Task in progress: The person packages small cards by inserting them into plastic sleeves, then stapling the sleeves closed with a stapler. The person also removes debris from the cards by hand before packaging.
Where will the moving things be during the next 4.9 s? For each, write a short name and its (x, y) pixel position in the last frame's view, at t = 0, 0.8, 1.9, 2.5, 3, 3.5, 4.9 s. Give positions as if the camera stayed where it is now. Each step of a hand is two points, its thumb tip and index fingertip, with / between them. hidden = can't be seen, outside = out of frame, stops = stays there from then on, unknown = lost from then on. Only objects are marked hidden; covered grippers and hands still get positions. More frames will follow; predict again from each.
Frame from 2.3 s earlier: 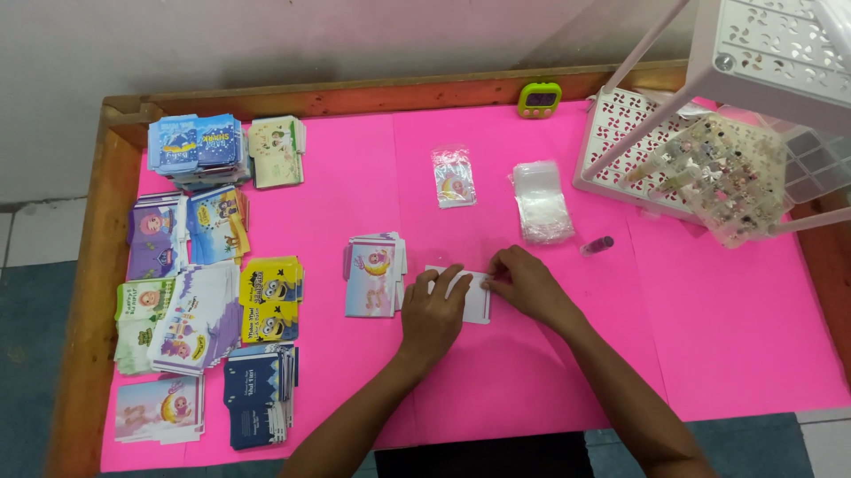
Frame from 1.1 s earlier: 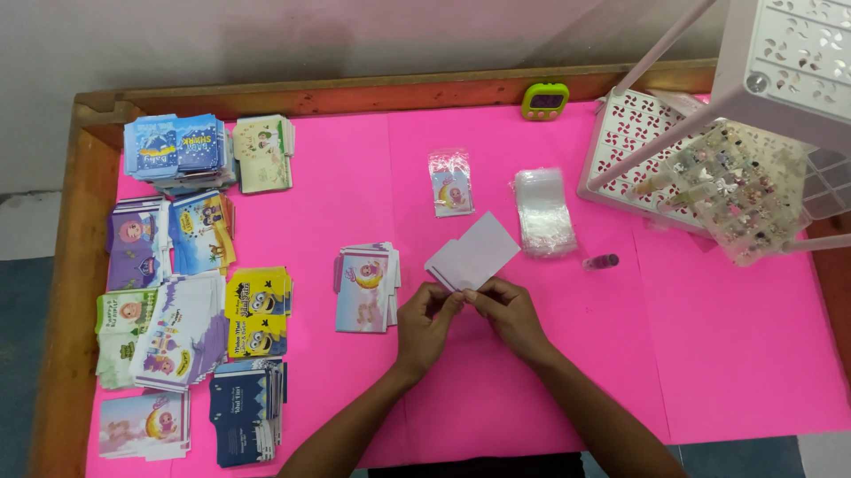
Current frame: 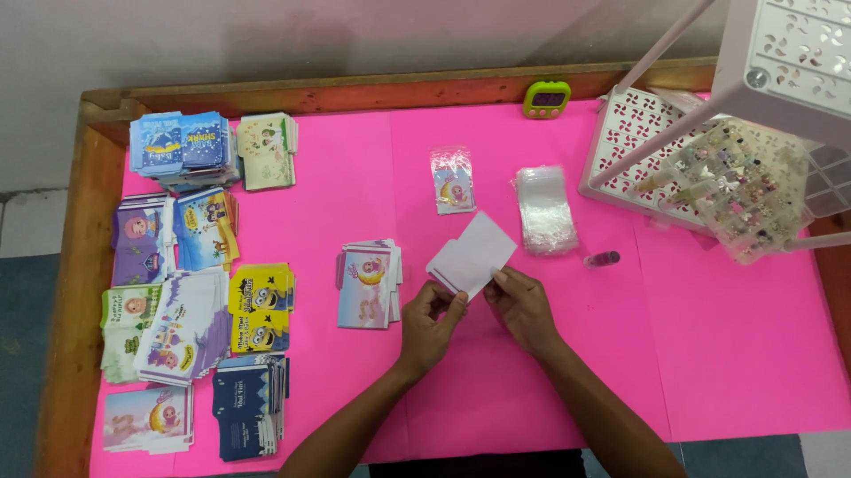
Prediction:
pastel card envelope with girl and moon print: (472, 256) (467, 272) (480, 285) (472, 278) (470, 275) (468, 277) (471, 285)
left hand: (465, 294)/(459, 302) (476, 308)/(459, 276) (460, 301)/(462, 296) (454, 296)/(454, 289) (448, 291)/(449, 286) stops
right hand: (498, 274)/(484, 277) (478, 283)/(482, 251) (474, 292)/(477, 285) (474, 298)/(477, 280) (475, 297)/(479, 275) (476, 301)/(480, 276) (474, 299)/(481, 294)

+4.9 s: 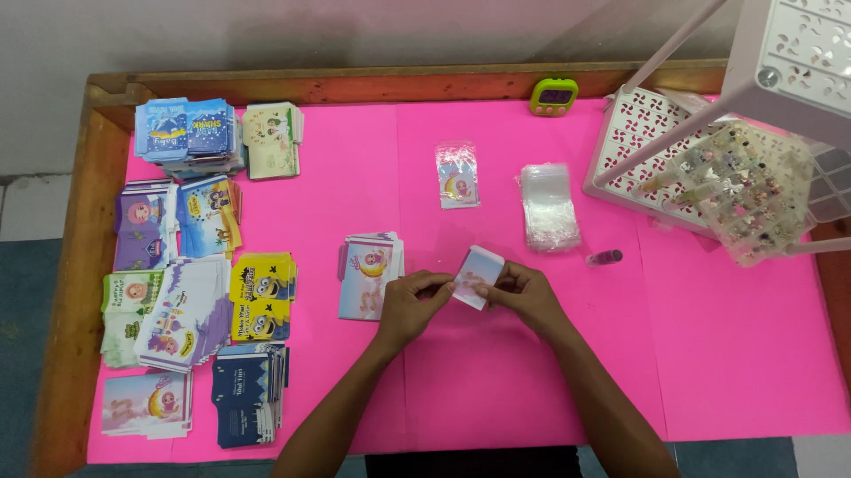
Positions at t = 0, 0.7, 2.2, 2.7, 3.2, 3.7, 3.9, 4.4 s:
right hand: (479, 291)/(486, 287) (484, 282)/(490, 286) (498, 266)/(502, 290) (488, 278)/(493, 288) (484, 286)/(491, 283) (478, 293)/(487, 288) (475, 298)/(479, 293) (487, 278)/(484, 285)

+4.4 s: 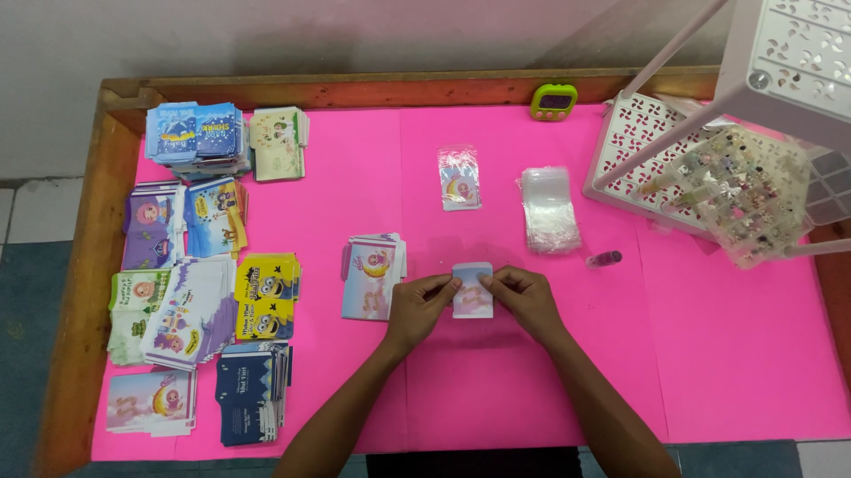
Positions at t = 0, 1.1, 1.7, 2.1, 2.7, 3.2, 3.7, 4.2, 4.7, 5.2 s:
pastel card envelope with girl and moon print: (472, 289) (476, 288) (479, 291) (474, 306) (473, 320) (425, 271) (480, 287) (475, 296) (476, 299) (474, 307)
left hand: (456, 280)/(462, 280) (459, 286)/(463, 287) (463, 290)/(466, 292) (469, 289)/(464, 276) (468, 286)/(467, 289) (403, 248)/(408, 253) (460, 285)/(458, 270) (462, 284)/(459, 282) stops
right hand: (487, 283)/(484, 290) (494, 274)/(484, 274) (494, 275)/(487, 276) (483, 287)/(477, 287) (474, 293)/(470, 300) (486, 296)/(485, 306) (480, 279)/(477, 284) (474, 289)/(474, 295) (478, 282)/(476, 285) (472, 291)/(471, 294)

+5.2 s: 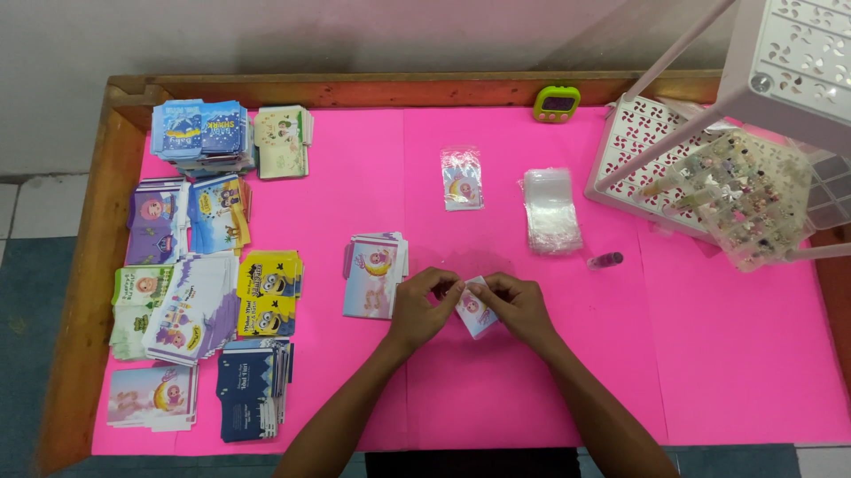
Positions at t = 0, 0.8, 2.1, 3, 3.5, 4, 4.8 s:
pastel card envelope with girl and moon print: (476, 307) (472, 319) (466, 309) (484, 327) (457, 288) (479, 272) (480, 263)
left hand: (461, 285)/(459, 283) (461, 285)/(465, 288) (453, 275)/(456, 275) (473, 291)/(474, 291) (437, 261)/(438, 266) (464, 280)/(460, 280) (461, 274)/(456, 274)
right hand: (474, 290)/(473, 293) (473, 296)/(466, 300) (488, 299)/(488, 313) (480, 295)/(479, 303) (497, 286)/(493, 295) (494, 273)/(498, 267) (495, 281)/(524, 243)

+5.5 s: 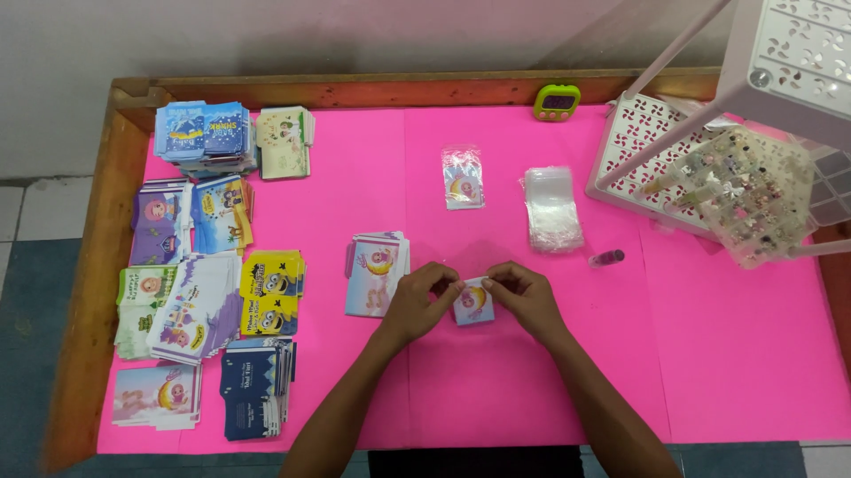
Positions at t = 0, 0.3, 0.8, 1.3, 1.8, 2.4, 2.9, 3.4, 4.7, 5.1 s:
pastel card envelope with girl and moon print: (472, 301) (472, 303) (471, 292) (479, 277) (480, 277) (478, 276) (489, 276) (483, 275) (461, 273) (463, 269)
clear plastic sleeve: hidden hidden (549, 208) (548, 209) (524, 226) (431, 253) (432, 255) (429, 253) (433, 252) (469, 266)
left hand: (459, 285)/(457, 284) (462, 283)/(458, 281) (462, 287)/(453, 269) (479, 309)/(480, 281) (464, 286)/(464, 259) (432, 269)/(431, 247) (430, 267)/(431, 248) (428, 266)/(430, 247) (445, 276)/(427, 242) (443, 276)/(431, 248)
right hand: (485, 287)/(483, 278) (489, 277)/(490, 282) (537, 249)/(548, 226) (508, 257)/(538, 234) (486, 275)/(508, 238) (467, 288)/(495, 255) (489, 276)/(496, 253) (492, 276)/(501, 258) (482, 287)/(482, 277) (486, 284)/(487, 272)

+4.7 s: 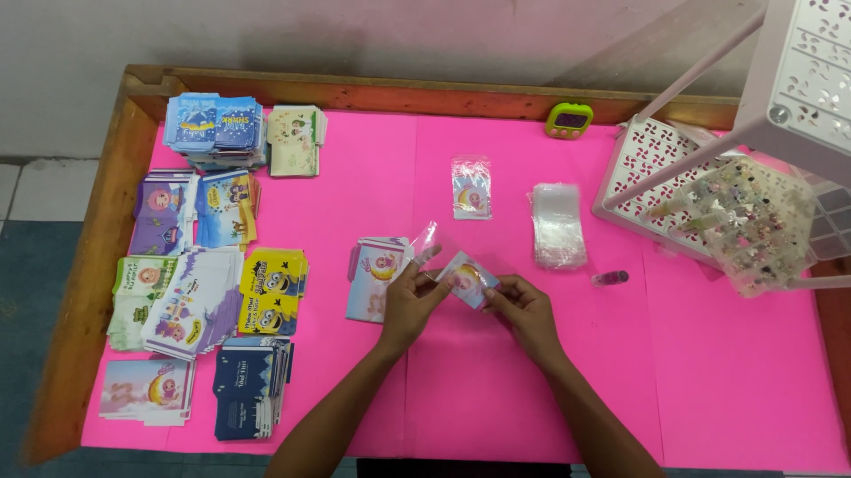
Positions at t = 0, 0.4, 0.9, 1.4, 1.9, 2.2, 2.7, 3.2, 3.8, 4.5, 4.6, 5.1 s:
pastel card envelope with girl and moon print: (468, 280) (470, 276) (470, 279) (478, 274) (477, 278) (477, 278) (473, 279) (472, 283) (485, 275) (485, 274) (484, 274) (478, 269)
clear plastic sleeve: (441, 258) (477, 273) (475, 279) (482, 276) (487, 281) (486, 281) (481, 280) (478, 284) (489, 266) (484, 262) (484, 263) (477, 260)
left hand: (454, 282)/(437, 247) (452, 282)/(440, 253) (467, 295)/(452, 263) (457, 282)/(451, 265) (460, 290)/(455, 281) (459, 288)/(455, 282) (451, 280)/(449, 269) (453, 281)/(450, 269) (475, 298)/(462, 280) (470, 294)/(466, 281) (467, 296)/(467, 286) (464, 290)/(460, 280)
right hand: (488, 295)/(488, 285) (492, 292)/(494, 281) (491, 292)/(496, 280) (497, 287)/(501, 282) (492, 292)/(502, 282) (490, 293)/(499, 282) (489, 297)/(499, 283) (490, 296)/(499, 282) (494, 290)/(496, 283) (481, 302)/(488, 274) (480, 302)/(487, 276) (496, 295)/(515, 259)

